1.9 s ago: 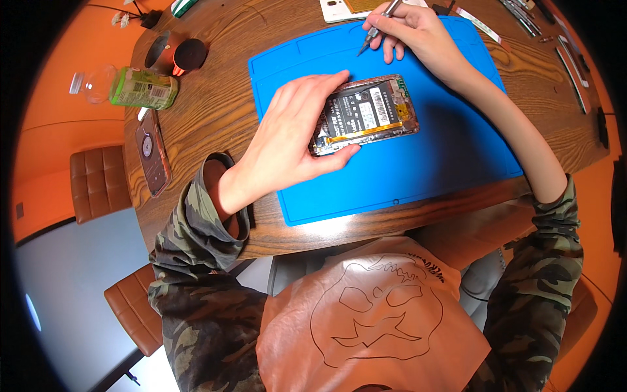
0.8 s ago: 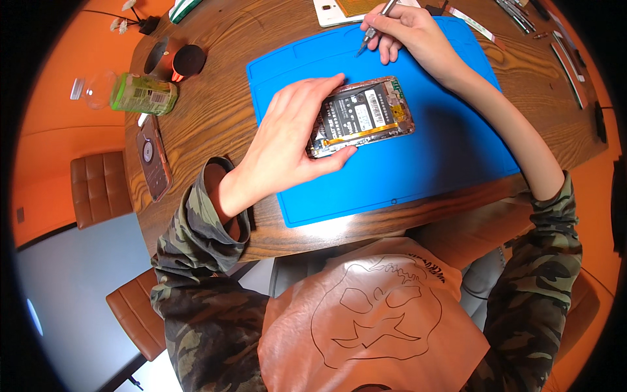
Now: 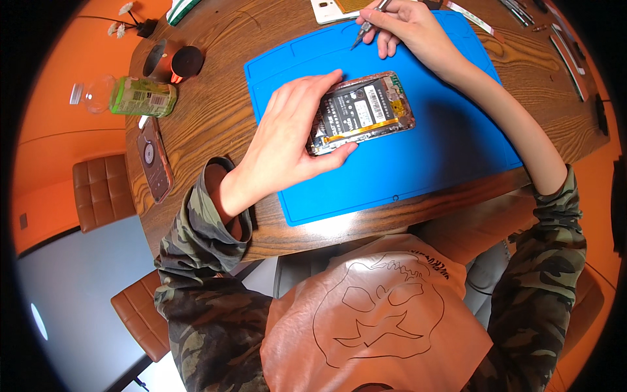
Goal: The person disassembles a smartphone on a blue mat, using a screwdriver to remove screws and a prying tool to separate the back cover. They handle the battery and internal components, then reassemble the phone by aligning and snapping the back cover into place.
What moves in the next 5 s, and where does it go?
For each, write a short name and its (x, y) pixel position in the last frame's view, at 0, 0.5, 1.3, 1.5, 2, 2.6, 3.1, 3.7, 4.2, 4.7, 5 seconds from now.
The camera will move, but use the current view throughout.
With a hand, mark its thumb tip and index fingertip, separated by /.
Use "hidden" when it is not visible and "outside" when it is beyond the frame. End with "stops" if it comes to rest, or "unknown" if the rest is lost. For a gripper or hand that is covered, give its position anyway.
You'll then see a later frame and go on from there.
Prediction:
gray metal precision screwdriver: (373, 17) (373, 16) (371, 16) (382, 9) (425, 47) (417, 53) (416, 54) (416, 59) (415, 55) (414, 51) (413, 63)
right hand: (364, 11)/(378, 12) (363, 13)/(374, 17) (366, 12)/(375, 17) outside/(377, 14) (411, 53)/(416, 67) (402, 58)/(409, 72) (402, 59)/(408, 71) (394, 79)/(396, 73) (397, 78)/(408, 69) (405, 79)/(400, 48) (403, 95)/(392, 67)

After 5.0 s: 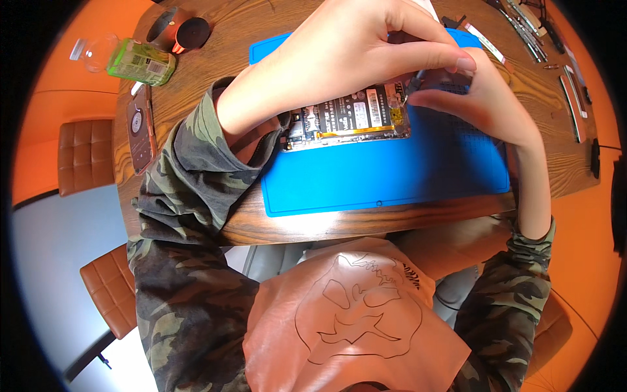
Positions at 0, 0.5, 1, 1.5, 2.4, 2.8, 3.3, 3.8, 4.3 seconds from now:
gray metal precision screwdriver: (422, 74) (418, 71) (418, 75) (421, 82) (420, 72) (426, 78) (428, 85) (425, 77) (458, 11)
left hand: (448, 68)/(456, 64) (447, 61)/(457, 58) (449, 71)/(452, 69) (453, 74)/(458, 76) (455, 69)/(462, 68) (467, 75)/(464, 61) (467, 84)/(467, 71) (469, 73)/(465, 59) outside
right hand: (405, 103)/(399, 74) (412, 91)/(401, 63) (410, 96)/(400, 63) (413, 97)/(405, 71) (414, 92)/(406, 62) (417, 96)/(409, 72) (425, 94)/(423, 75) (422, 91)/(417, 70) (444, 15)/(431, 11)

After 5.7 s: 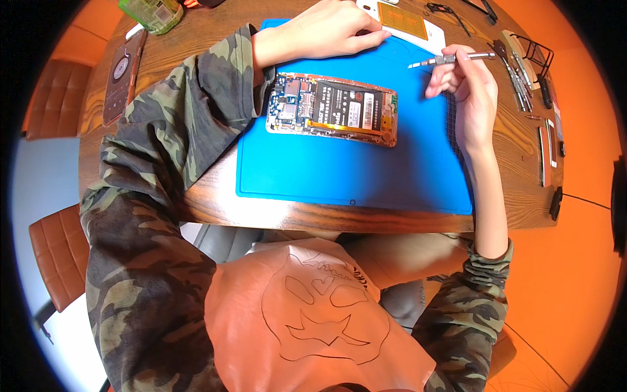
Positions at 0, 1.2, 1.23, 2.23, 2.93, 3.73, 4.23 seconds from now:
gray metal precision screwdriver: (452, 59) (410, 100) (410, 100) (436, 122) (429, 126) (428, 127) hidden
left hand: (385, 37)/(374, 39) (384, 37)/(367, 36) (384, 37)/(366, 37) (387, 37)/(368, 34) (390, 36)/(370, 32) (391, 39)/(370, 38) (441, 133)/(423, 124)
right hand: (460, 50)/(432, 50) (408, 84)/(400, 103) (408, 85)/(400, 104) (436, 103)/(413, 118) (426, 111)/(407, 127) (416, 115)/(404, 132) (386, 133)/(386, 133)

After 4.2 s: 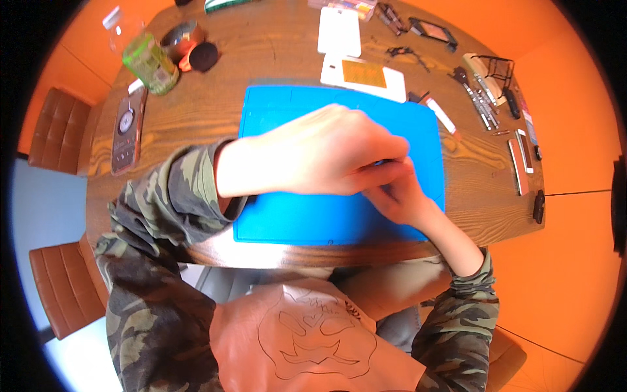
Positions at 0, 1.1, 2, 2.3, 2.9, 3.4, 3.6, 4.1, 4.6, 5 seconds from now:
gray metal precision screwdriver: hidden hidden hidden hidden hidden hidden hidden hidden (381, 105) (389, 91)
left hand: (394, 177)/(379, 171) (374, 155)/(373, 147) (381, 150)/(382, 138) (380, 145)/(379, 133) (383, 150)/(386, 139) (380, 153)/(381, 143) (381, 148)/(381, 136) (384, 160)/(380, 145) (322, 79)/(339, 74) (268, 70)/(283, 91)
right hand: (353, 182)/(354, 181) (339, 172)/(338, 150) (344, 160)/(348, 143) (339, 165)/(349, 145) (348, 162)/(346, 136) (342, 169)/(348, 146) (341, 164)/(342, 140) (339, 176)/(340, 146) (364, 125)/(359, 123) (377, 97)/(364, 88)

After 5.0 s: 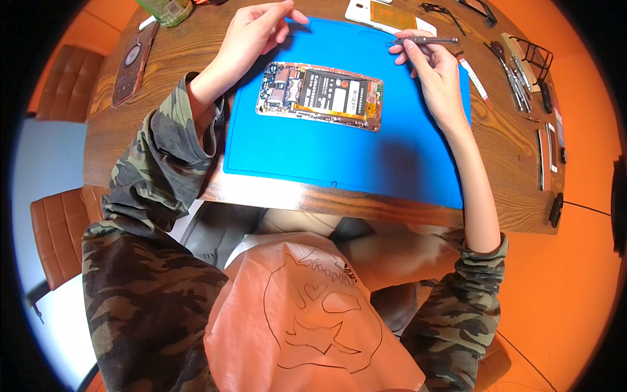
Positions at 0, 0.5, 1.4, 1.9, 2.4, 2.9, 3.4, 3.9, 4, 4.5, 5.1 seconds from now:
gray metal precision screwdriver: (421, 40) (423, 39) (440, 45) (386, 79) (378, 83) (378, 84) (378, 84) (378, 85) (378, 86) (357, 93) hidden
left hand: (287, 3)/(302, 26) (299, 7)/(309, 31) (301, 7)/(311, 32) stops
right hand: (408, 44)/(394, 35) (411, 42)/(397, 35) (425, 44)/(408, 37) (355, 98)/(349, 90) (353, 97)/(350, 93) (354, 100)/(349, 95) (350, 101)/(347, 94) (351, 101)/(348, 93) (350, 103)/(348, 95) (336, 105)/(348, 95) (357, 97)/(355, 74)

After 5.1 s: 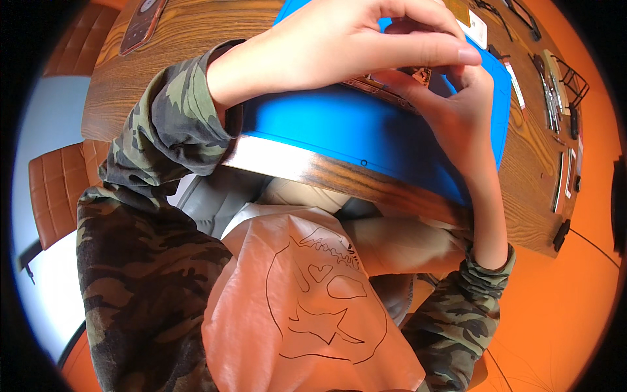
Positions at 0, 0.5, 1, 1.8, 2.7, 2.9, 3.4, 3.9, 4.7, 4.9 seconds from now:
gray metal precision screwdriver: hidden hidden hidden (400, 64) (425, 49) (510, 37) (479, 42) (473, 36) stops
left hand: (454, 68)/(462, 70) (446, 68)/(453, 68) (448, 61)/(457, 61) (435, 47)/(444, 52) (424, 27)/(449, 26) outside outside/(322, 18) outside outside outside
right hand: (400, 75)/(401, 50) (383, 88)/(377, 55) (398, 74)/(401, 46) (391, 82)/(393, 52) (405, 71)/(410, 62) (500, 31)/(497, 33) (458, 32)/(453, 29) (444, 25)/(443, 28) (454, 29)/(449, 31) (456, 29)/(451, 30)

